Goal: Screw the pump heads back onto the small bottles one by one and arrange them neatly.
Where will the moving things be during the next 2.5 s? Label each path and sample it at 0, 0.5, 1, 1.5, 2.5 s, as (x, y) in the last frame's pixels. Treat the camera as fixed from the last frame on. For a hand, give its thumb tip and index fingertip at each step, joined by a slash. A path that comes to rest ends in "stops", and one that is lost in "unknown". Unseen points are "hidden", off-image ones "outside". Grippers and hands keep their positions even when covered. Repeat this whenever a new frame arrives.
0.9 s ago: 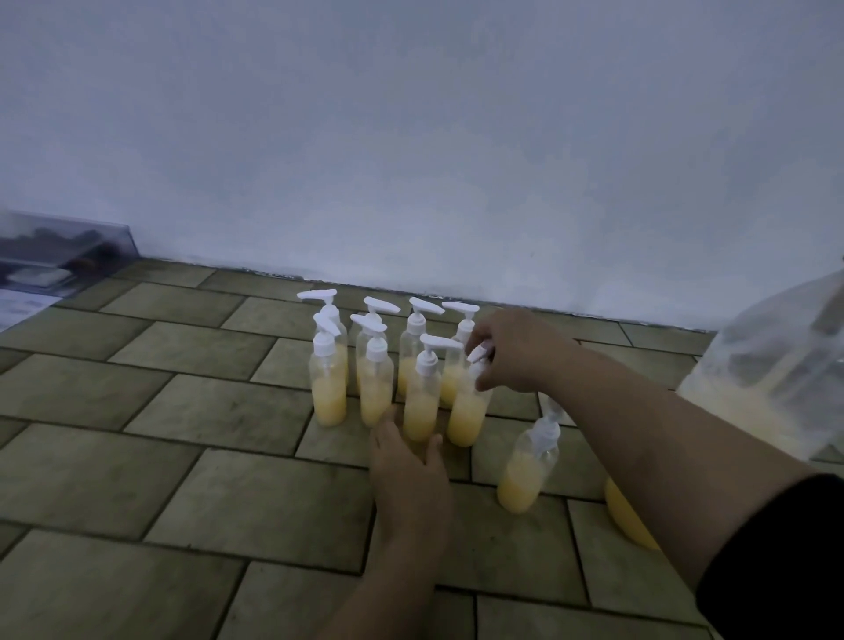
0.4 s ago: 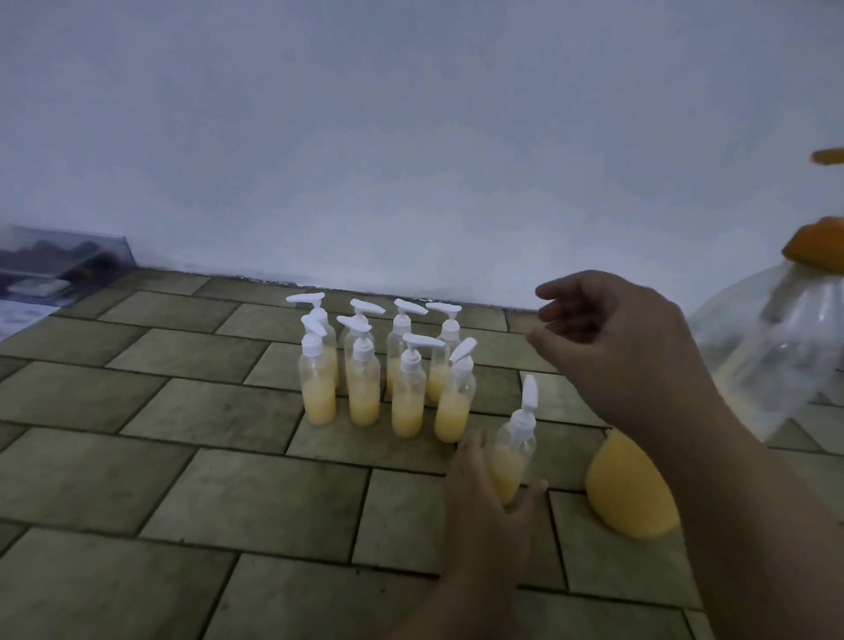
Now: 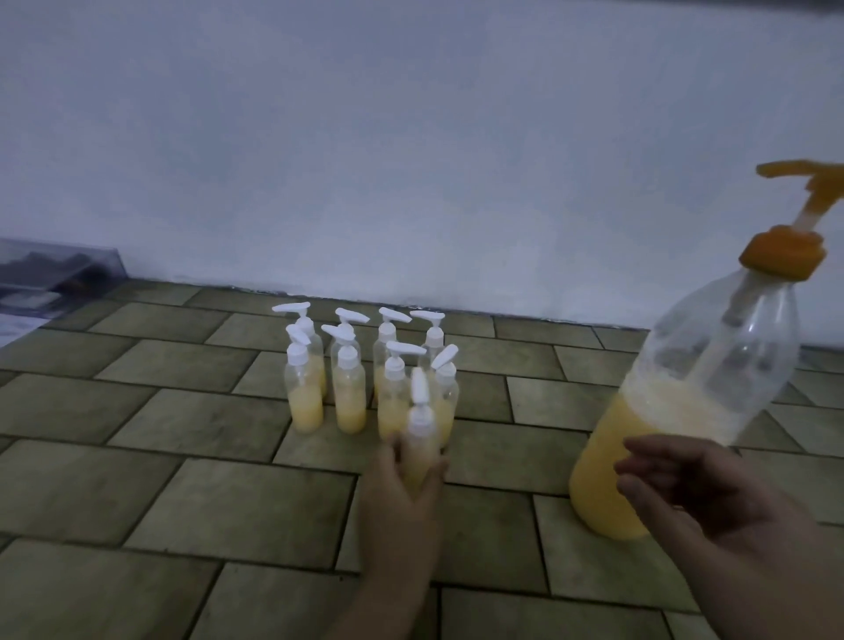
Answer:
small bottle with white pump: (419, 446) (339, 434) stops
large bottle with orange pump: (692, 389) (692, 389) (693, 392) (610, 360) (548, 332)
left hand: (445, 452)/(415, 431) (366, 440)/(306, 420) (755, 444)/(650, 321) (652, 386)/(583, 316) (544, 359)/(512, 297)
right hand: (611, 481)/(623, 455) (647, 571)/(667, 536) (623, 522)/(677, 455) (542, 467)/(595, 424) (510, 442)/(550, 407)

